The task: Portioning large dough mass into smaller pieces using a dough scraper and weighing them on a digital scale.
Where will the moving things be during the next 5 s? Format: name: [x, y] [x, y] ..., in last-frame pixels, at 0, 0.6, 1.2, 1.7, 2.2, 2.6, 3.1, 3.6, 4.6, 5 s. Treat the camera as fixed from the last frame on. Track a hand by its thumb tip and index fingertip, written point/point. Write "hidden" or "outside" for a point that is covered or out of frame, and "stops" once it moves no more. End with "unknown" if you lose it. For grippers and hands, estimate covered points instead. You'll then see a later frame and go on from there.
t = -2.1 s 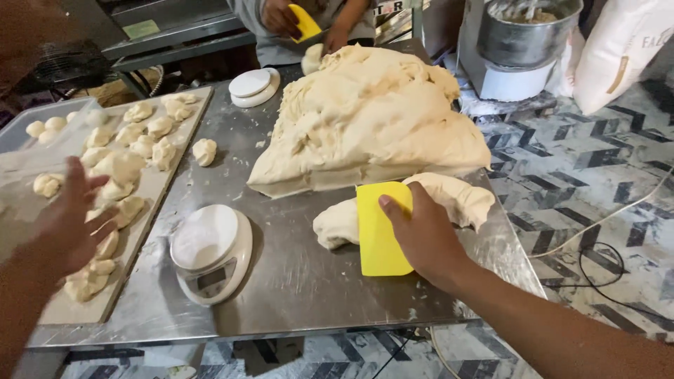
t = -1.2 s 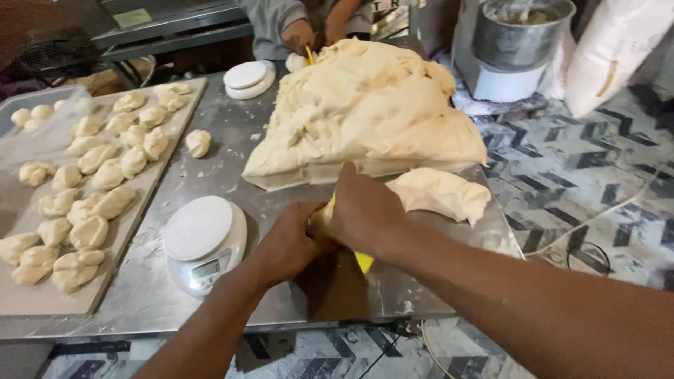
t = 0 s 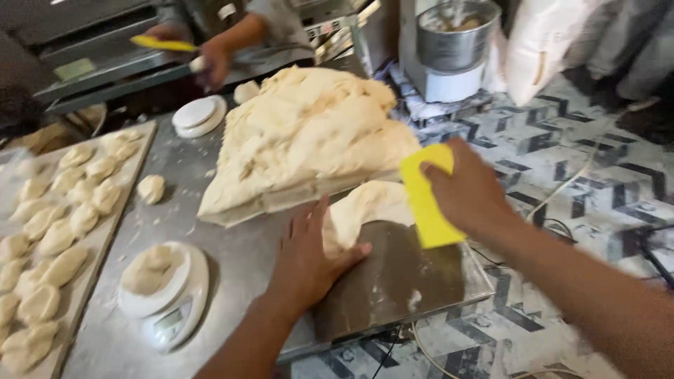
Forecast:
yellow dough scraper: [432, 197] [400, 233] [399, 201] [341, 242] [302, 304] [285, 237] [332, 206] [335, 205] [333, 217] [326, 238]
thick dough strip: [371, 205] [341, 207] [293, 245] [293, 245] [293, 245] [293, 245] [293, 245] [293, 245] [293, 245] [303, 256]
small dough piece: [151, 270] [151, 270] [174, 263] [203, 259] [183, 256] [165, 254] [147, 278] [144, 257] outside outside
left hand: [364, 242]/[318, 186] [352, 248]/[317, 222] [186, 254]/[180, 240] [220, 259]/[192, 256] [260, 285]/[251, 270] [190, 246]/[159, 246] [290, 245]/[293, 240] [160, 245]/[123, 227] [73, 238]/[81, 236] [296, 234]/[295, 220]
right hand: [424, 166]/[441, 156] [375, 204]/[394, 187] [382, 171]/[405, 160] [320, 211]/[330, 202] [260, 265]/[266, 239] [267, 211]/[286, 193] [328, 181]/[325, 186] [329, 181]/[327, 184] [325, 189]/[332, 191] [307, 212]/[323, 192]

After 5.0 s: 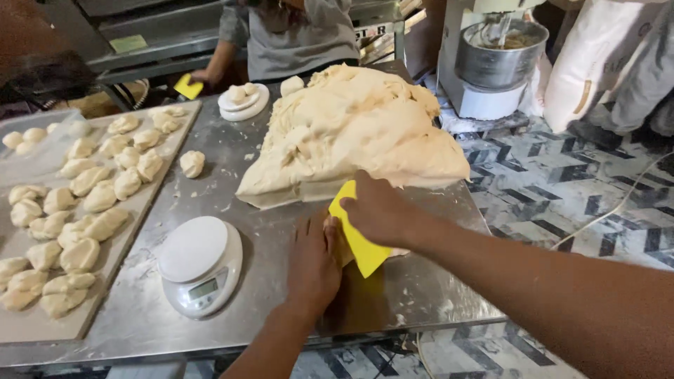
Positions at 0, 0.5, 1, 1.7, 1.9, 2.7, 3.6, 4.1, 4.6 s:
yellow dough scraper: [359, 232] [344, 238] [329, 244] [492, 260] [494, 268] [355, 241] [375, 236] [353, 238] [339, 241]
thick dough strip: [345, 244] [379, 209] [392, 212] [377, 213] [379, 213] [406, 210] [406, 210] [333, 238] [360, 230]
small dough piece: hidden hidden [182, 247] [188, 247] [188, 247] [191, 246] outside stops
left hand: [332, 224]/[329, 211] [330, 253]/[308, 225] [201, 229]/[182, 226] [377, 241]/[341, 190] [371, 226]/[344, 200] [190, 250]/[158, 262] [122, 206]/[114, 202] [346, 260]/[318, 210] [344, 265]/[319, 248]
right hand: [344, 204]/[361, 187] [312, 227]/[318, 200] [314, 221]/[334, 206] [496, 224]/[494, 232] [497, 234]/[490, 241] [348, 207]/[352, 209] [365, 199]/[375, 200] [333, 211]/[345, 191] [307, 233]/[326, 199]

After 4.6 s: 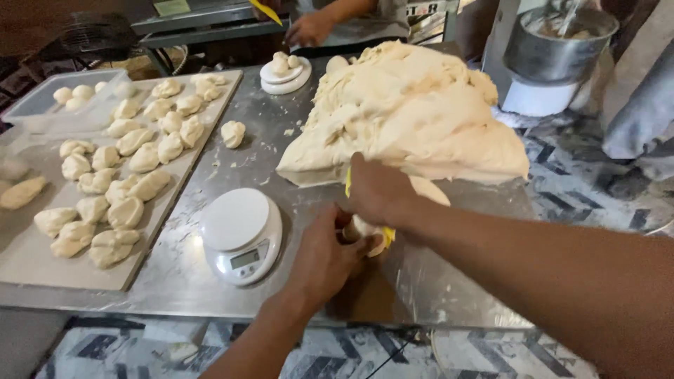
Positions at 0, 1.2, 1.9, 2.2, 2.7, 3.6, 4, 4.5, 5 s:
yellow dough scraper: [371, 216] [524, 321] [418, 242] [387, 233] [371, 282] [426, 206] [431, 193] [377, 192] [376, 197]
thick dough strip: [405, 200] [456, 203] [423, 202] [423, 202] [423, 202] [423, 202] [400, 199] [440, 196] [440, 196]
small dough piece: hidden [232, 208] [230, 198] [312, 232] [288, 226] [234, 214] [234, 214] [234, 211] [121, 166]
left hand: [378, 237]/[351, 219] [400, 206]/[385, 177] [234, 197]/[199, 190] [314, 227]/[294, 207] [339, 244]/[337, 223] [350, 211]/[344, 212] [376, 235]/[369, 189] [220, 219]/[170, 199] [136, 198]/[134, 181]
right hand: [341, 204]/[362, 174] [538, 273]/[542, 278] [418, 206]/[424, 204] [387, 195]/[397, 183] [348, 231]/[365, 202] [441, 180]/[455, 183] [447, 165]/[464, 168] [384, 162]/[380, 162] [381, 166]/[384, 168]

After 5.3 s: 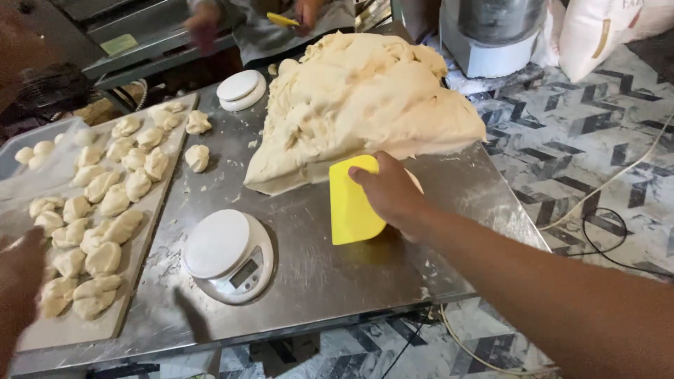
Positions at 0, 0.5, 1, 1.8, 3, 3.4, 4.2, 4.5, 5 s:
yellow dough scraper: [355, 201] [418, 217] [387, 199] [358, 220] [483, 214] [393, 219] [359, 229] [365, 229] [364, 200]
thick dough strip: [414, 183] [376, 189] [369, 203] [407, 180] [390, 186] [339, 205] [339, 205] [339, 205] [351, 217]
small dough piece: hidden hidden hidden [213, 228] [213, 232] [213, 232] [8, 248] [29, 259] [29, 259]
left hand: [63, 227]/[60, 233] [386, 235]/[333, 168] [383, 230]/[361, 187] [229, 234]/[184, 216] [394, 204]/[359, 176] [306, 221]/[298, 203] [46, 230]/[61, 241] [84, 231]/[81, 233] [336, 194]/[344, 191]
right hand: [350, 168]/[357, 167] [406, 187]/[410, 189] [366, 173]/[380, 154] [339, 204]/[355, 182] [439, 167]/[432, 193] [377, 189]/[369, 202] [343, 207]/[341, 204] [350, 203]/[355, 196] [353, 178]/[365, 162]

